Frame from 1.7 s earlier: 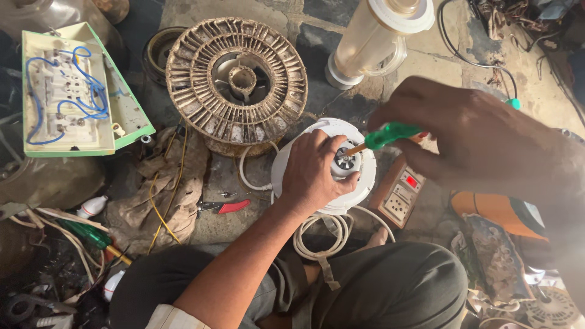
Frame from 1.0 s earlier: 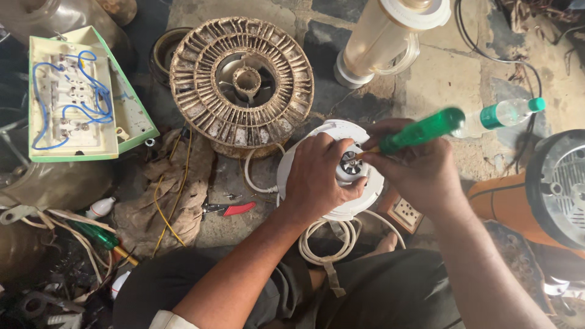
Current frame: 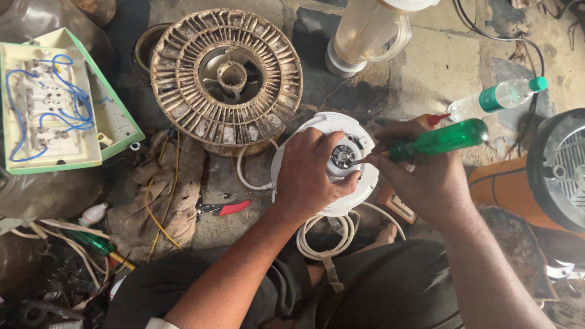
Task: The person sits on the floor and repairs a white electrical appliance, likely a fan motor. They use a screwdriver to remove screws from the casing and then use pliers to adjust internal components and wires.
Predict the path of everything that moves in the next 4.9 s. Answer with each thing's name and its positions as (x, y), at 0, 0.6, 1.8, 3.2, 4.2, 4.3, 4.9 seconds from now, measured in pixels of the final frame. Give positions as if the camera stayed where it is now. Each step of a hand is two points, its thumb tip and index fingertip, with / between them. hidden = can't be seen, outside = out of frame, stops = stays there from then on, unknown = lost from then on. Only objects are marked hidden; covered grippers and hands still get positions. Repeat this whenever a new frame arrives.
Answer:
green-handled screwdriver: (407, 149) (416, 152) (401, 155) (396, 151) (445, 168) (445, 198) (367, 221)
white blender motor base: (327, 164) (329, 165) (326, 164) (327, 166) (332, 164) (338, 168) (343, 181)
left hand: (355, 174)/(341, 132) (353, 175)/(342, 133) (350, 174)/(338, 133) (354, 176)/(341, 135) (349, 169)/(340, 129) (344, 167)/(341, 130) (343, 179)/(345, 136)
right hand: (370, 161)/(383, 133) (450, 151)/(446, 111) (473, 118)/(407, 149) (417, 162)/(403, 129) (488, 180)/(497, 167) (481, 205)/(486, 194) (368, 236)/(368, 225)

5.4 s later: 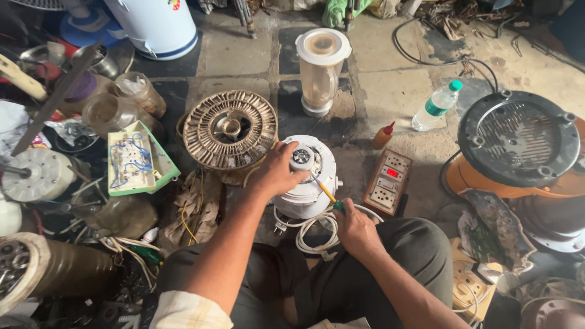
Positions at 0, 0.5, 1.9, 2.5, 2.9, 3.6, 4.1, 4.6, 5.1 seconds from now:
green-handled screwdriver: (335, 202) (333, 203) (327, 189) (324, 180) (339, 162) (332, 161) (330, 161) stops
white blender motor base: (304, 176) (302, 175) (298, 177) (295, 175) stops
left hand: (307, 176)/(297, 142) (309, 172)/(298, 142) (303, 175)/(295, 145) (303, 170)/(293, 142) (287, 152)/(289, 141) (293, 147)/(282, 141) (290, 142)/(289, 141) (295, 150)/(292, 151) (294, 148)/(289, 145)
right hand: (336, 213)/(344, 206) (334, 214)/(343, 205) (329, 191)/(338, 207) (326, 182)/(327, 193) (344, 166)/(337, 191) (336, 163)/(331, 188) (335, 164)/(328, 188) (332, 163)/(327, 186) (331, 164)/(326, 184)

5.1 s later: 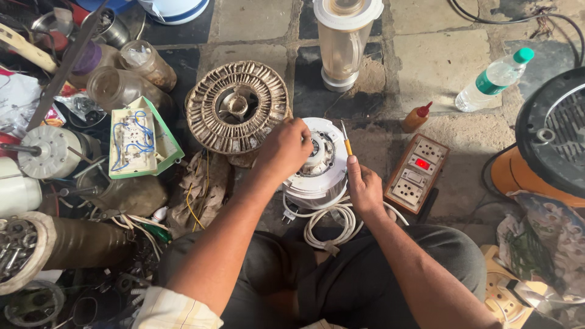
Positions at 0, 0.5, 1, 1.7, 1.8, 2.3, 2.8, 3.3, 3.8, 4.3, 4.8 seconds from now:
green-handled screwdriver: (349, 151) (352, 154) (358, 166) (356, 190) (350, 193) (349, 184) (357, 204) (353, 208) (350, 217) stops
green-handled long-nose pliers: hidden hidden hidden outside outside outside outside (117, 327) outside outside (338, 217)
white blender motor base: (314, 162) (315, 161) (313, 175) stops
left hand: (308, 138)/(304, 134) (285, 147)/(286, 140) (283, 249)/(283, 240) (156, 277)/(152, 268) (89, 295)/(75, 289) outside (198, 318)/(198, 312) (134, 300)/(116, 296) (195, 324)/(207, 291) (238, 298)/(252, 282) (303, 214)/(328, 212)
right hand: (351, 157)/(346, 177) (348, 162)/(352, 172) (350, 172)/(359, 174) (346, 202)/(349, 199) (342, 211)/(345, 206) (347, 206)/(359, 206) (347, 217)/(354, 210) (329, 243)/(332, 237) outside/(247, 318) outside/(289, 314) (369, 212)/(393, 175)

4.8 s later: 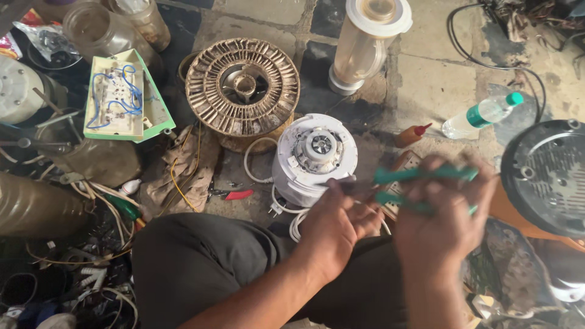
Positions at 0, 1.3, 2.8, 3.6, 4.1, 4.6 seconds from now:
green-handled long-nose pliers: (402, 188) (383, 109) (351, 116) (351, 157) (370, 102) (365, 97)
left hand: (330, 186)/(355, 188) (303, 134)/(316, 128) (268, 170)/(275, 157) (306, 181)/(316, 172) (257, 159)/(264, 156) (261, 160)/(267, 156)
right hand: (437, 187)/(467, 157) (415, 102)/(430, 51) (371, 110)/(373, 82) (376, 155)/(387, 117) (398, 93)/(397, 63) (390, 63)/(391, 37)

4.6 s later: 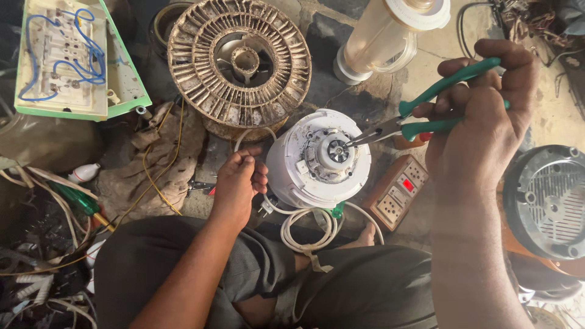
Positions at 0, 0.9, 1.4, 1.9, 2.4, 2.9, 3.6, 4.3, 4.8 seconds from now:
green-handled long-nose pliers: (419, 117) (400, 114) (453, 144) (415, 115) (398, 108) (393, 107) (384, 110) (387, 116) (383, 120)
left hand: (251, 157)/(260, 153) (252, 153)/(263, 150) (280, 174)/(293, 173) (275, 163)/(278, 164) stops
right hand: (473, 84)/(486, 50) (457, 57)/(448, 55) (561, 107)/(553, 95) (509, 80)/(465, 70) (493, 62)/(432, 62) (480, 66)/(424, 65) (444, 68)/(397, 68) (459, 92)/(410, 86) (457, 102)/(405, 101)

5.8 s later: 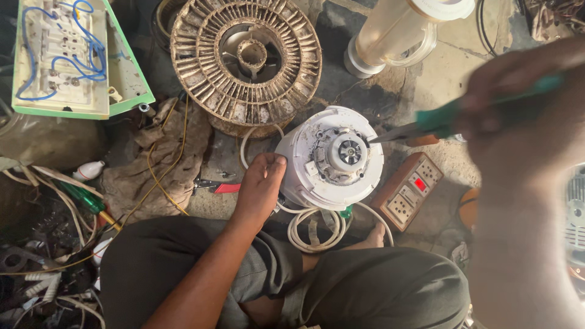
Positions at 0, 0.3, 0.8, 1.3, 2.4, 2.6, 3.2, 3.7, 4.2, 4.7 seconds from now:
green-handled long-nose pliers: (448, 121) (461, 123) (425, 124) (416, 121) (427, 130) (423, 127) (421, 130) (416, 134) (455, 187) (431, 254)
left hand: (281, 159)/(284, 161) (287, 163)/(283, 158) (298, 168)/(285, 158) (298, 167)/(287, 158) (297, 168)/(285, 159) (297, 168)/(285, 159) (298, 169)/(285, 160) (297, 170)/(285, 161) (330, 217)/(333, 195) (324, 253)/(335, 260)
right hand: outside/(494, 96) outside/(519, 113) (561, 85)/(468, 93) (532, 86)/(451, 98) (554, 101)/(470, 108) (547, 101)/(458, 106) (551, 94)/(458, 108) (573, 74)/(464, 130) outside/(530, 181) (555, 239)/(497, 243)

